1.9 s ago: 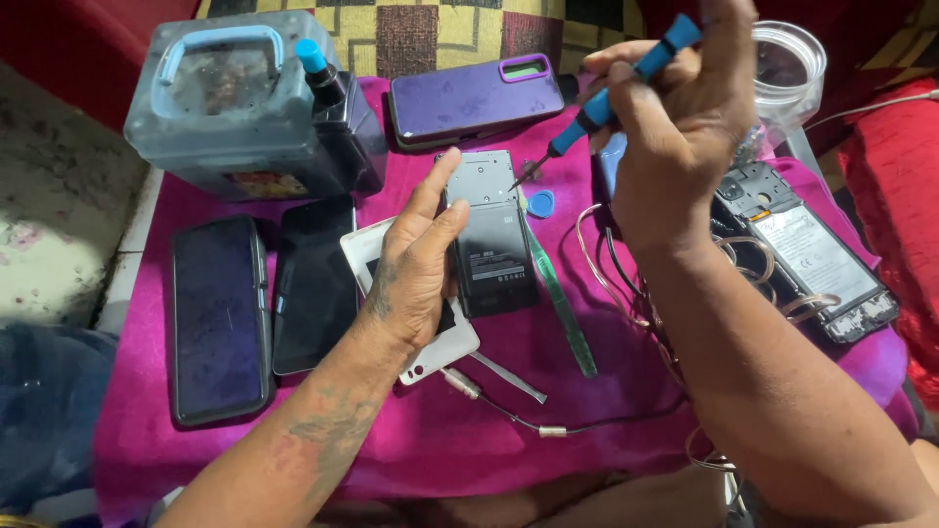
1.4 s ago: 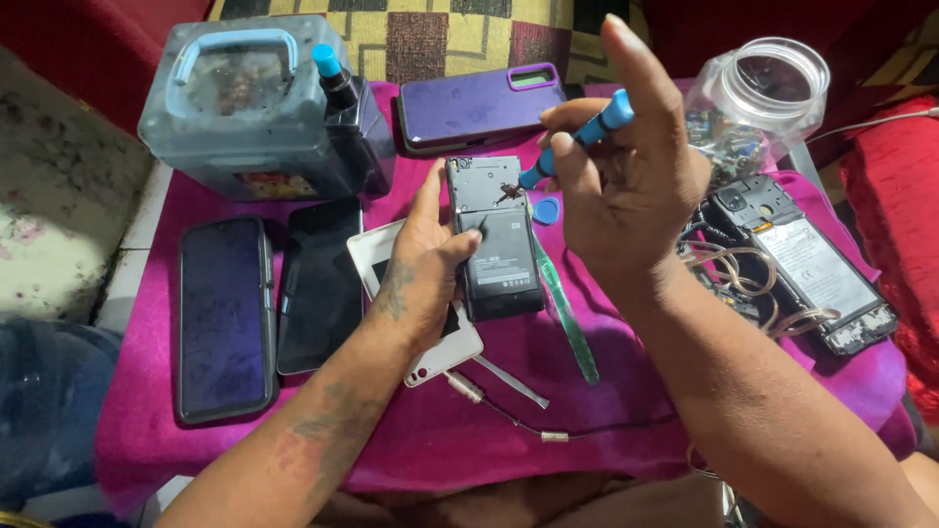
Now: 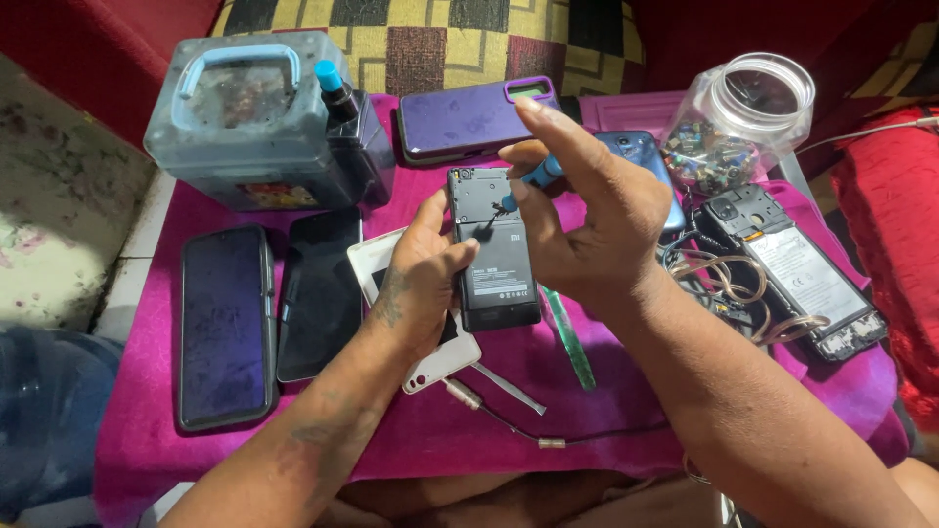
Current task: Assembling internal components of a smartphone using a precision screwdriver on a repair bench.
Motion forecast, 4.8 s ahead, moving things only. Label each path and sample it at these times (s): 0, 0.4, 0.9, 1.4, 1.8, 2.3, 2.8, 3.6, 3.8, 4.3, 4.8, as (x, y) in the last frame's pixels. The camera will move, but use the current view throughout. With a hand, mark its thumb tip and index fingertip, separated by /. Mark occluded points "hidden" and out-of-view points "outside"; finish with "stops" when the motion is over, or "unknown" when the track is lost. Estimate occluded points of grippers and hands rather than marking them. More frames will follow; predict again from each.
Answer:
black smartphone with exposed black battery: (493, 248) (492, 245) (486, 237) (474, 229) (466, 222) (448, 212) (443, 208) (452, 219) (454, 216) (465, 220) (469, 223)
blue precision screwdriver: (540, 176) (535, 190) (588, 153) (573, 154) (543, 196) (540, 208) (550, 208) (571, 164) (564, 175) (531, 240) (531, 240)
left hand: (477, 242)/(476, 182) (482, 235)/(486, 190) (475, 232)/(475, 192) (462, 227)/(449, 174) (453, 210)/(435, 163) (433, 206)/(401, 149) (424, 208)/(404, 154) (417, 210)/(400, 178) (422, 209)/(394, 181) (438, 205)/(415, 161) (445, 208)/(427, 155)
right hand: (524, 169)/(528, 116) (526, 185)/(551, 113) (582, 146)/(685, 45) (571, 120)/(596, 40) (540, 173)/(533, 105) (542, 182)/(520, 132) (550, 177)/(536, 122) (585, 127)/(585, 69) (567, 124)/(562, 75) (501, 192)/(489, 173) (500, 200)/(496, 202)

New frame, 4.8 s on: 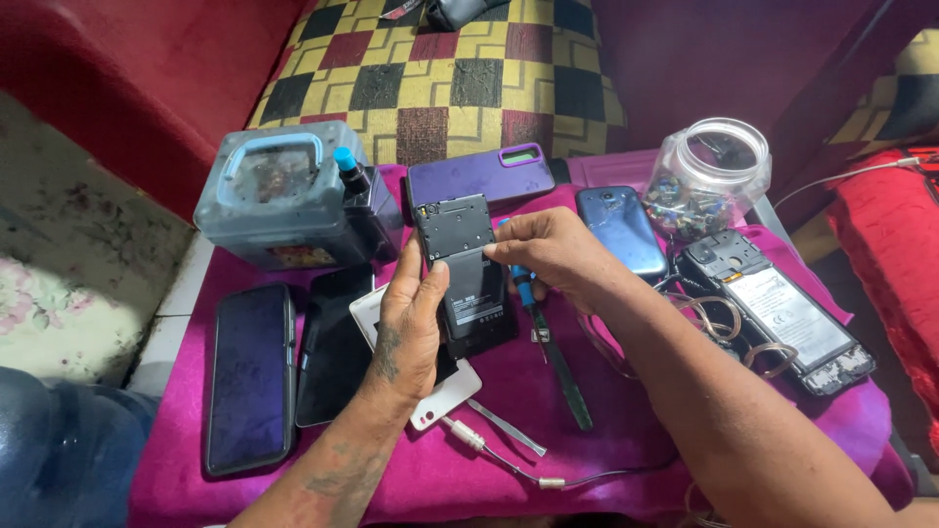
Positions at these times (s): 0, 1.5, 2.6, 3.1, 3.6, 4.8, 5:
black smartphone with exposed black battery: (467, 274) (466, 305) (465, 303) (473, 309) stops
blue precision screwdriver: (524, 287) (540, 234) (521, 231) (506, 241) (500, 236) (493, 227) (487, 228)
left hand: (444, 262)/(428, 217) (448, 282)/(448, 271) (452, 274)/(454, 254) (460, 279)/(462, 255) (458, 286)/(459, 264) stops
right hand: (494, 253)/(491, 255) (535, 226)/(563, 191) (512, 226)/(534, 199) (482, 233)/(492, 206) (477, 231)/(483, 211) (476, 227)/(466, 182) (490, 233)/(471, 163)

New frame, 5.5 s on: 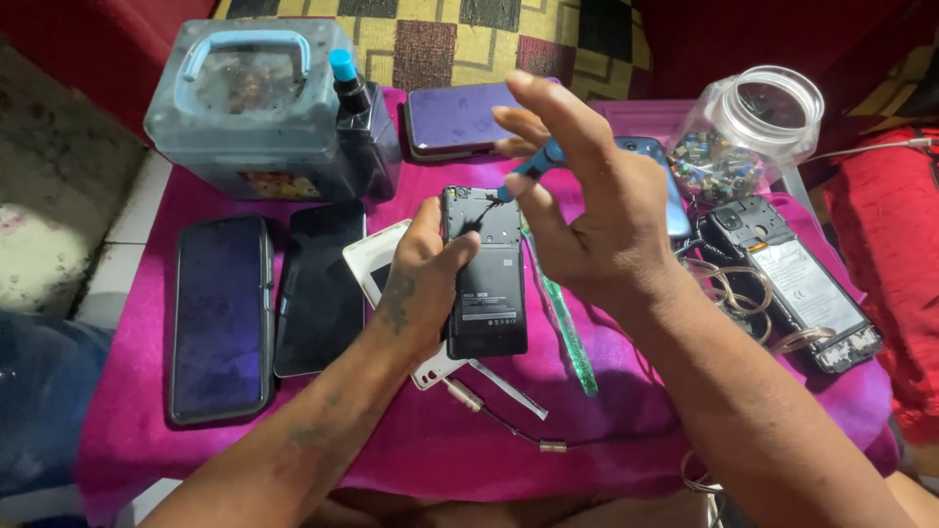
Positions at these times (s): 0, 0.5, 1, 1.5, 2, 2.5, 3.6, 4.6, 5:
blue precision screwdriver: (530, 167) (531, 162) (531, 165) (527, 165) (537, 162) (534, 167) (533, 178) (549, 173) (546, 167)
right hand: (513, 169)/(529, 86) (512, 155)/(540, 65) (513, 163)/(546, 78) (516, 165)/(526, 96) (536, 153)/(546, 76) (541, 166)/(572, 69) (541, 154)/(547, 114) (537, 156)/(561, 94) (559, 162)/(570, 77)

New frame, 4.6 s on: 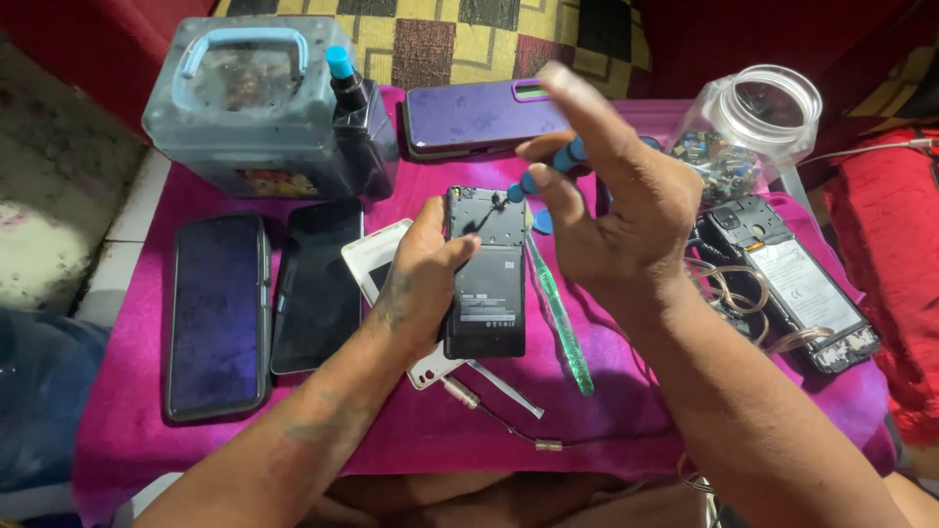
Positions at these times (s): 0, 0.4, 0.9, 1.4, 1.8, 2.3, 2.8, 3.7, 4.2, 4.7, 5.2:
left hand: (474, 239)/(482, 215) (476, 234)/(482, 213) (477, 234)/(480, 211) (467, 240)/(476, 215) (477, 234)/(480, 206) (467, 240)/(478, 208) (470, 237)/(478, 201) stops
right hand: (531, 155)/(554, 92) (553, 161)/(563, 75) (558, 164)/(603, 54) (562, 153)/(620, 51) (545, 163)/(604, 53) (557, 169)/(612, 50) (561, 165)/(613, 54) (545, 163)/(616, 61) (557, 157)/(639, 47) (533, 164)/(564, 85) (555, 161)/(603, 75)

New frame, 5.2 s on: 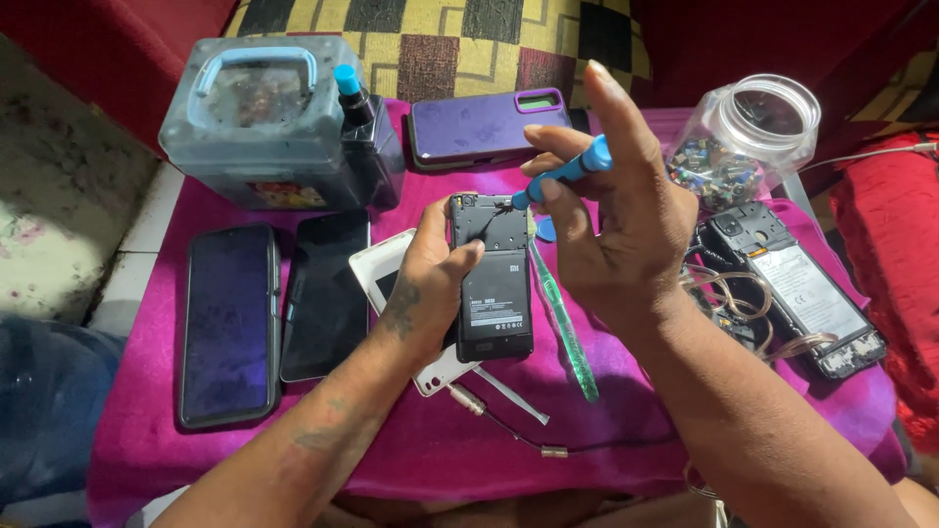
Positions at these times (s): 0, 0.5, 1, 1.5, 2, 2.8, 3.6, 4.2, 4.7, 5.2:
blue precision screwdriver: (558, 177) (563, 173) (561, 174) (560, 175) (566, 171) (561, 159) (563, 160) (597, 149) (558, 181) (560, 177)
right hand: (557, 171)/(603, 89) (564, 166)/(615, 80) (561, 169)/(607, 84) (562, 166)/(606, 87) (568, 161)/(616, 80) (583, 147)/(622, 85) (582, 149)/(615, 83) (610, 134)/(693, 32) (561, 172)/(605, 92) (563, 168)/(605, 84)

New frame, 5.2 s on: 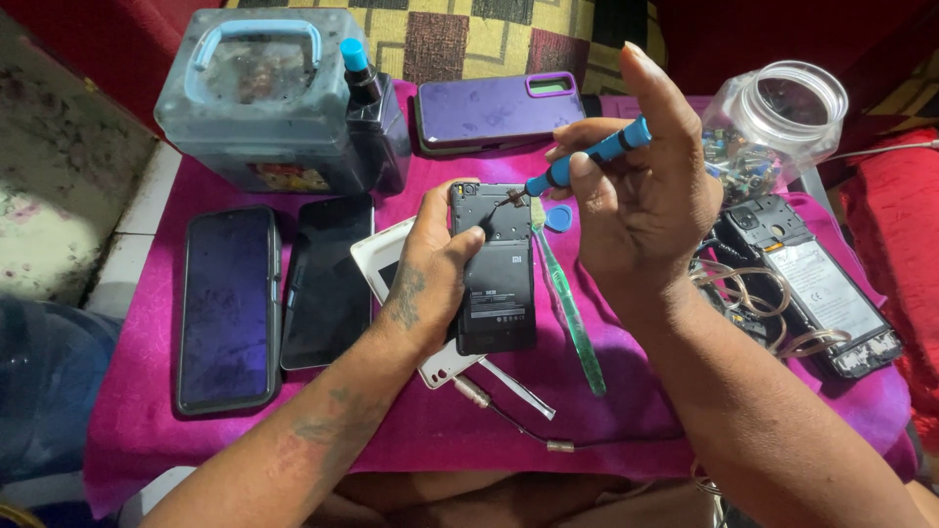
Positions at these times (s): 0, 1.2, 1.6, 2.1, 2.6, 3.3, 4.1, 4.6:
blue precision screwdriver: (580, 163) (575, 166) (578, 164) (576, 165) (558, 178) (556, 178) (558, 172) (574, 165)
right hand: (584, 153)/(633, 63) (579, 157)/(621, 78) (580, 159)/(624, 75) (575, 158)/(618, 77) (556, 176)/(591, 83) (537, 169)/(578, 94) (565, 174)/(603, 77) (577, 163)/(637, 77)

